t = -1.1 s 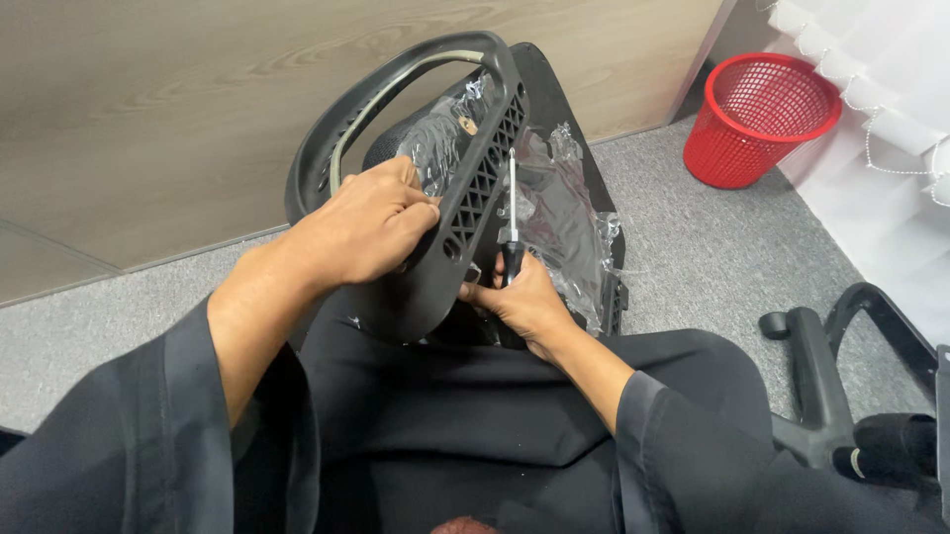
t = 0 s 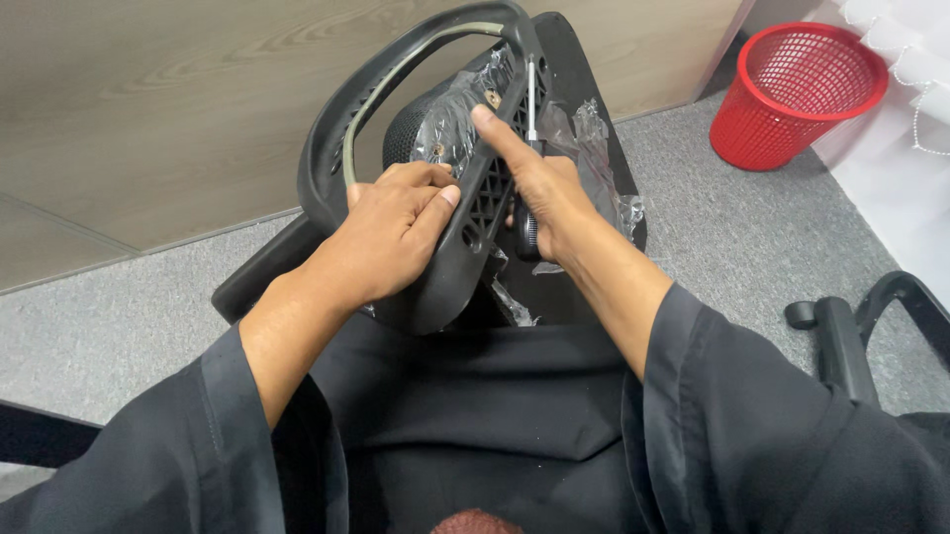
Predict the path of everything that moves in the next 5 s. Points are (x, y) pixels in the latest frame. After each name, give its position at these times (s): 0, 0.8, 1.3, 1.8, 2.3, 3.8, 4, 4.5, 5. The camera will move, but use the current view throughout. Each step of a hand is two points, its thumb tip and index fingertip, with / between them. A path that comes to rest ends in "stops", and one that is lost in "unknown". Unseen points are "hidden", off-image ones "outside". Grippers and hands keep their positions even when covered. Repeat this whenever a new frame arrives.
black plastic loop armrest: (472, 181) (465, 188) (468, 190) (469, 192) (470, 196) (409, 81) stops
black-handled screwdriver: (531, 148) (533, 151) (538, 153) (539, 156) (538, 158) (623, 175) (638, 196) (500, 199) (463, 189)
brass bolt: hidden hidden hidden hidden hidden (587, 170) (607, 197) (555, 205) (497, 213)
left hand: (451, 195)/(455, 205) (443, 133)/(411, 92) (440, 135)/(412, 94) (445, 136)/(413, 92) (442, 135)/(414, 99) (506, 115)/(500, 78) (510, 164)/(504, 126) (507, 159)/(546, 168) (443, 137)/(501, 132)
right hand: (484, 127)/(490, 172) (472, 143)/(479, 171) (478, 145)/(480, 167) (478, 144)/(483, 168) (477, 147)/(477, 170) (615, 132)/(550, 126) (617, 156)/(574, 155) (490, 148)/(451, 201) (593, 65)/(517, 108)

